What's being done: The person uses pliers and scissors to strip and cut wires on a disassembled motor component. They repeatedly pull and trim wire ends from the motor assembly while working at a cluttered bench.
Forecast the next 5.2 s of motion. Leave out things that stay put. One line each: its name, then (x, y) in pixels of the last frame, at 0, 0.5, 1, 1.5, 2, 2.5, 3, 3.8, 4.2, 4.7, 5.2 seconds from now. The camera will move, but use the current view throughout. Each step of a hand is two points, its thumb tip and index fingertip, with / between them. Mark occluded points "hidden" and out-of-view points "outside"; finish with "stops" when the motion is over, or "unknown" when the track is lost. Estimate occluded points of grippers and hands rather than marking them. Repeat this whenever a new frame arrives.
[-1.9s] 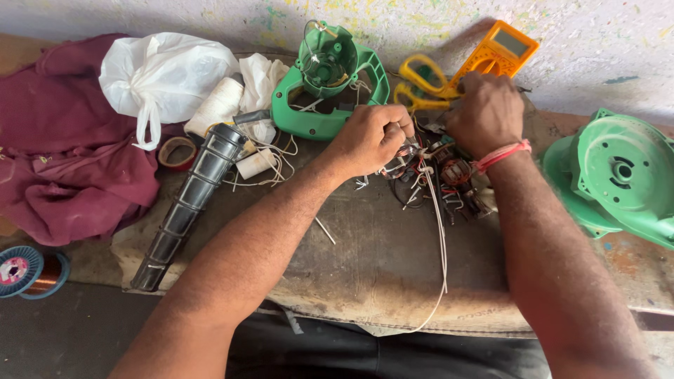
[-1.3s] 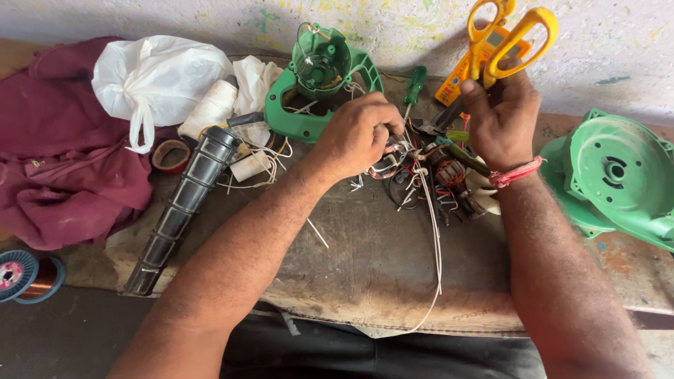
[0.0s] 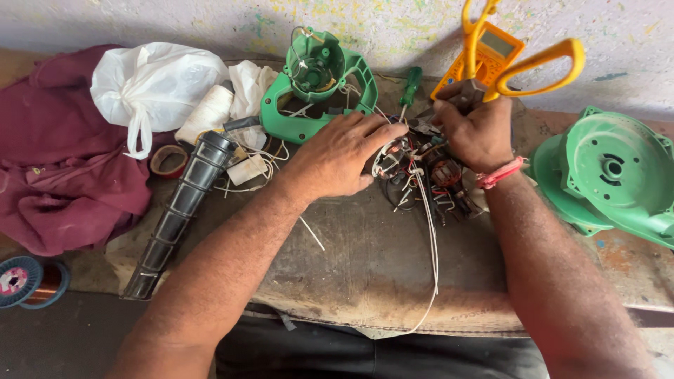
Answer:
yellow-handled scissors: (481, 86) (487, 85) (497, 93) (500, 163) (456, 217) (452, 221) (456, 219) (461, 211) (461, 209) (441, 221) (427, 234)
motor stator with copper windings and wire leads: (392, 159) (393, 161) (390, 144) (389, 142) (394, 148) stops
left hand: (369, 179)/(402, 126) (382, 190)/(420, 135) (386, 170)/(383, 119) (387, 166)/(390, 115) (382, 170)/(401, 121) (380, 170)/(400, 120) (381, 172)/(400, 120) (381, 171)/(399, 119) (380, 171)/(399, 119) (383, 164)/(401, 122) (387, 166)/(401, 121)
right hand: (439, 104)/(440, 98) (442, 100)/(445, 98) (447, 110)/(450, 103) (449, 155)/(446, 145) (435, 214)/(420, 185) (423, 204)/(418, 188) (422, 200)/(419, 183) (423, 192)/(422, 179) (422, 189)/(425, 176) (417, 204)/(412, 185) (405, 221)/(410, 187)

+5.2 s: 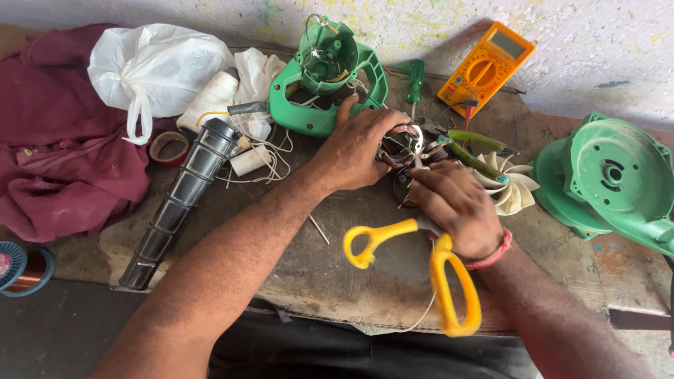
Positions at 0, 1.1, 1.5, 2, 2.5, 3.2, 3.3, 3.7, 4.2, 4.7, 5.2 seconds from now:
yellow-handled scissors: (431, 234) (482, 135) (599, 165) (456, 240) (459, 238) (473, 221) (468, 216) (471, 160) (480, 168) (467, 161) (411, 209)
motor stator with copper windings and wire leads: (400, 145) (401, 149) (401, 153) (378, 162) (375, 163) (378, 164) (380, 165) stops
left hand: (390, 164)/(407, 120) (388, 174)/(409, 120) (399, 175)/(424, 122) (381, 190)/(387, 131) (383, 186)/(387, 135) (384, 187)/(391, 137) (383, 191)/(395, 141) (382, 187)/(398, 143) (381, 189)/(397, 140) (381, 191)/(400, 144) (394, 199)/(398, 145)
right hand: (409, 220)/(415, 186) (496, 145)/(505, 139) (550, 142)/(563, 133) (415, 195)/(425, 189) (410, 204)/(418, 197) (419, 195)/(419, 191) (419, 193)/(418, 184) (419, 171)/(418, 167) (426, 171)/(422, 167) (416, 176)/(416, 169) (408, 213)/(397, 195)

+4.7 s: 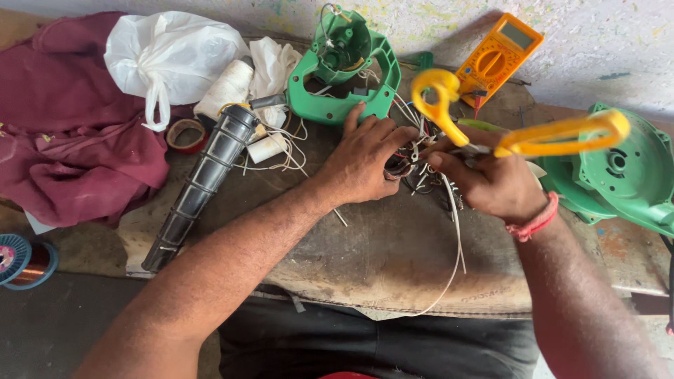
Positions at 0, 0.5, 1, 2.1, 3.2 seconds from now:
yellow-handled scissors: (483, 146) (428, 195) (431, 242) (472, 164) (474, 142)
left hand: (394, 179)/(415, 133) (408, 186)/(414, 133) (391, 182)/(419, 136) (398, 167)/(405, 119) (390, 174)/(412, 130)
right hand: (433, 162)/(433, 156) (424, 198)/(414, 181) (417, 238)/(417, 194) (428, 146)/(426, 150) (430, 136)/(424, 149)

